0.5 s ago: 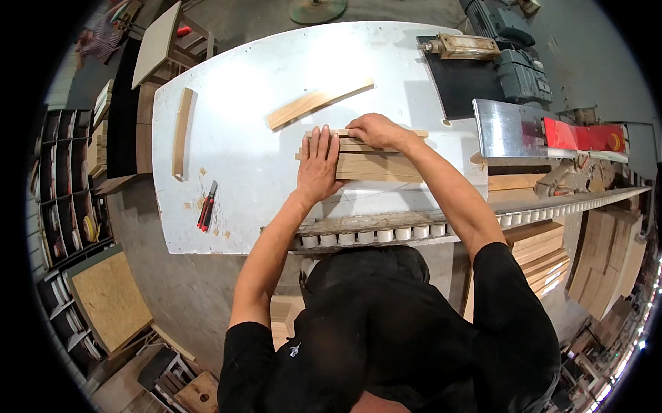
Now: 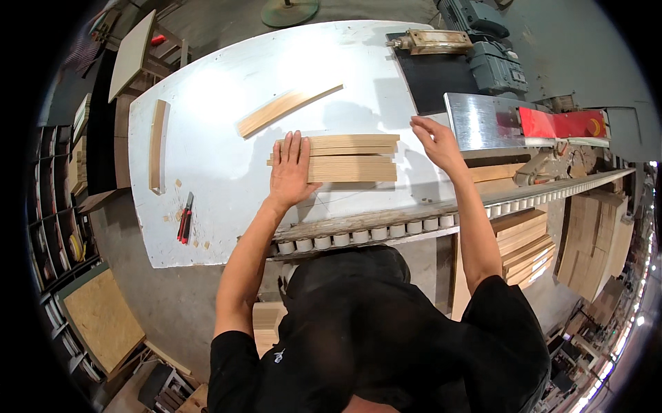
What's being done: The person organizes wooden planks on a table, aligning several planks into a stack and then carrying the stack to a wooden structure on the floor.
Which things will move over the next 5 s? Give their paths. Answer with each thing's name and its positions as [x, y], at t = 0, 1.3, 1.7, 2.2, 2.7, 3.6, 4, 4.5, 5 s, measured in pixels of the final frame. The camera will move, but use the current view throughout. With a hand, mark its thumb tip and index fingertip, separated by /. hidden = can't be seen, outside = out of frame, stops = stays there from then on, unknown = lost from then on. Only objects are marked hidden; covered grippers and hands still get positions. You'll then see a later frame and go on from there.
single wooden plank: hidden hidden hidden [508, 106] [457, 97] hidden hidden hidden hidden
left hand: [319, 182]/[305, 139] [356, 182]/[350, 135] [354, 180]/[350, 135] [350, 181]/[347, 135] [340, 187]/[333, 139] [275, 146]/[272, 135] [276, 149]/[274, 136] [298, 188]/[285, 133] [286, 183]/[283, 134]
right hand: [414, 128]/[412, 119] [434, 165]/[433, 155] [434, 166]/[433, 156] [506, 120]/[515, 97] [456, 102]/[454, 86] [401, 128]/[400, 118] [402, 142]/[398, 133] [380, 178]/[386, 124] [386, 169]/[373, 119]

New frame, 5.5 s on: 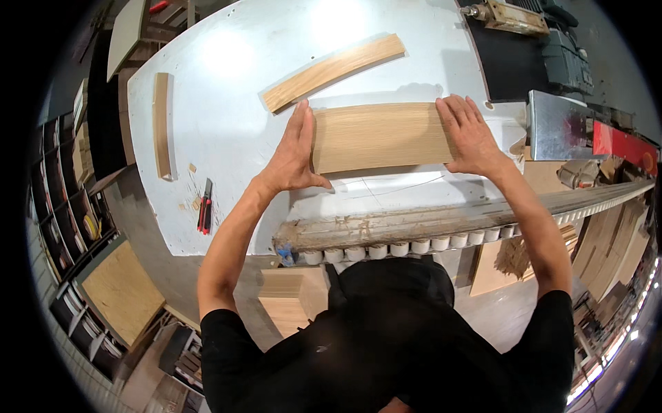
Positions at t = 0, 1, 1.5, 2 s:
stack of wooden planks: [379, 136] [361, 147] [319, 198] [360, 289]
left hand: [327, 181]/[309, 107] [372, 216]/[420, 76] [212, 261]/[168, 136] [272, 299]/[308, 300]
right hand: [450, 160]/[441, 101] [368, 161]/[372, 97] [441, 207]/[382, 143] [429, 233]/[419, 244]

